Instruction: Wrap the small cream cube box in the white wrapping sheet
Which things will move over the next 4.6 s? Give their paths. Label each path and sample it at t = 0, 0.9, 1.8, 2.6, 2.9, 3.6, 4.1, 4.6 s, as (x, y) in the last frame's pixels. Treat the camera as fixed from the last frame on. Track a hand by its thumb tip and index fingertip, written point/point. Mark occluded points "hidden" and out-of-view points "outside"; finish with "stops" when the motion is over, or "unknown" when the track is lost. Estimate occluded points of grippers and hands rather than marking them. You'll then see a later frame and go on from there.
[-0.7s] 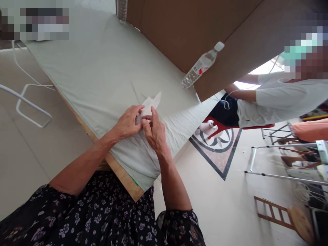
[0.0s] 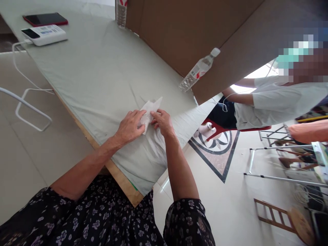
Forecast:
small cream cube box: (141, 124) (142, 124) (139, 124) (141, 127) (140, 126) (140, 125) (138, 122) (143, 117)
white wrapping sheet: (149, 113) (148, 113) (141, 124) (141, 122) (141, 122) (140, 122) (138, 121) (142, 117)
left hand: (142, 124)/(147, 112) (142, 125)/(146, 119) (134, 131)/(141, 116) (141, 125)/(140, 106) (140, 124)/(139, 106) (141, 120)/(141, 108) (138, 118)/(141, 110) (137, 115)/(136, 105)
right hand: (151, 110)/(153, 110) (148, 105)/(151, 108) (142, 127)/(140, 121) (146, 121)/(143, 117) (143, 122)/(141, 119) (143, 115)/(142, 116) (136, 131)/(134, 120) (143, 123)/(142, 114)

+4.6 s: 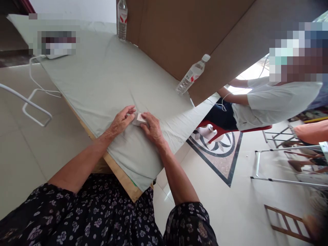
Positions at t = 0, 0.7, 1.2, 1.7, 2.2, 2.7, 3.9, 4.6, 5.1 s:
small cream cube box: (141, 118) (141, 120) (141, 120) (138, 122) (137, 123) (137, 124) (141, 122) (141, 122) (173, 119)
left hand: (135, 116)/(135, 108) (139, 124)/(139, 110) (137, 124)/(140, 108) (139, 124)/(141, 113) (138, 119)/(139, 110) (136, 120)/(137, 111) (130, 114)/(133, 110) (131, 131)/(132, 124) (133, 135)/(132, 124)
right hand: (141, 124)/(140, 115) (147, 121)/(145, 119) (145, 111)/(143, 114) (151, 86)/(149, 89) (140, 115)/(143, 116) (140, 112)/(143, 112) (153, 114)/(154, 110) (145, 131)/(144, 125) (168, 123)/(173, 115)

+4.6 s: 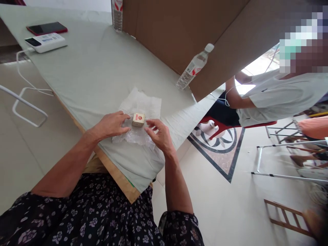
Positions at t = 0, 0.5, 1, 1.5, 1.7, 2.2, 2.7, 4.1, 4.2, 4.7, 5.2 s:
small cream cube box: (138, 120) (173, 115) (173, 116) (173, 116) (172, 116) (138, 121) (138, 121) (138, 122) (139, 120) (138, 123) (136, 123)
white wrapping sheet: (140, 118) (139, 118) (139, 117) (140, 118) (140, 118) (140, 118) (140, 118) (142, 115) (141, 111) (143, 113) (145, 111)
left hand: (129, 128)/(130, 121) (131, 133)/(130, 121) (130, 132)/(131, 119) (133, 131)/(133, 120) (132, 131)/(133, 115) (132, 132)/(133, 114) (132, 131)/(133, 114) (134, 129)/(135, 122) (135, 122)/(134, 121) (136, 118)/(133, 120) (137, 119)/(134, 119)
right hand: (144, 129)/(142, 123) (168, 120)/(173, 111) (139, 129)/(142, 120) (166, 118)/(175, 110) (168, 117)/(174, 111) (137, 126)/(135, 114) (139, 127)/(135, 115) (143, 124)/(142, 126) (144, 121)/(143, 123) (142, 118)/(142, 121) (140, 124)/(136, 123)

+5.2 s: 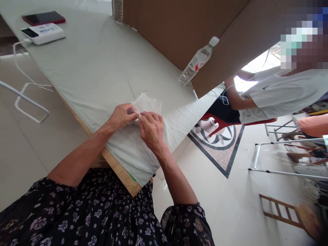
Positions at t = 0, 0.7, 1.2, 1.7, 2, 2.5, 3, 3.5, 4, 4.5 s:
small cream cube box: (138, 119) (135, 118) (135, 118) (143, 121) (139, 120) (142, 120) (143, 120) (145, 119) (143, 118) (143, 117)
white wrapping sheet: (148, 107) (142, 108) (147, 108) (150, 111) (150, 114) (149, 111) (149, 110) (150, 108) (146, 107) (146, 106)
left hand: (139, 116)/(136, 115) (125, 113)/(118, 105) (134, 113)/(131, 114) unknown
right hand: (142, 120)/(138, 120) (135, 121)/(134, 118) (134, 119)/(136, 116) (150, 123)/(147, 120) (157, 125)/(164, 119) (150, 116)/(158, 106) (151, 114)/(160, 107) (152, 117)/(159, 106) (146, 114)/(150, 106) (149, 121)/(149, 107)

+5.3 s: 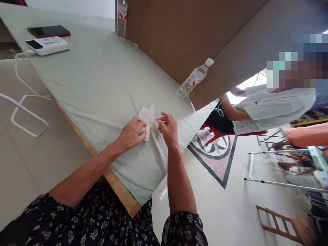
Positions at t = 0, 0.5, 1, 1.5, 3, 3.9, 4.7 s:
small cream cube box: (142, 131) (142, 130) (141, 131) (139, 130) (138, 136) (139, 134) (135, 131)
white wrapping sheet: (147, 121) (146, 119) (147, 117) (143, 131) (140, 132) (138, 132) (136, 130)
left hand: (143, 131)/(146, 126) (142, 132)/(150, 125) (142, 130)/(144, 124) (143, 130)/(139, 124) (141, 135)/(143, 128) (140, 132)/(143, 123) (135, 126)/(136, 123)
right hand: (157, 121)/(157, 113) (145, 114)/(150, 117) (147, 114)/(147, 114) (145, 130)/(142, 130) (140, 133)/(140, 128) (140, 118)/(140, 121) (138, 134)/(135, 128)

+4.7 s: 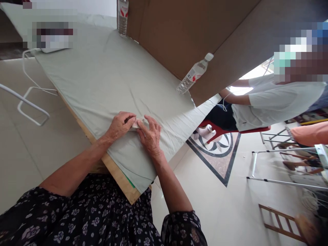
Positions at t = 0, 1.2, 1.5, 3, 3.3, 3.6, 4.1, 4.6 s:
white wrapping sheet: (136, 124) (137, 122) (137, 123) (143, 115) (143, 117) (142, 112) (142, 117) (143, 112)
left hand: (135, 119)/(136, 117) (133, 128)/(136, 112) (133, 129)/(137, 113) (140, 130)/(141, 113) (138, 127)/(139, 115) (137, 126)/(137, 113) (129, 115)/(127, 117) (122, 115)/(123, 109)
right hand: (138, 128)/(136, 122) (133, 129)/(142, 111) (134, 129)/(140, 115) (150, 90)/(150, 94) (162, 90)/(160, 93) (138, 117)/(144, 120) (156, 113)/(155, 117) (165, 115)/(164, 115)

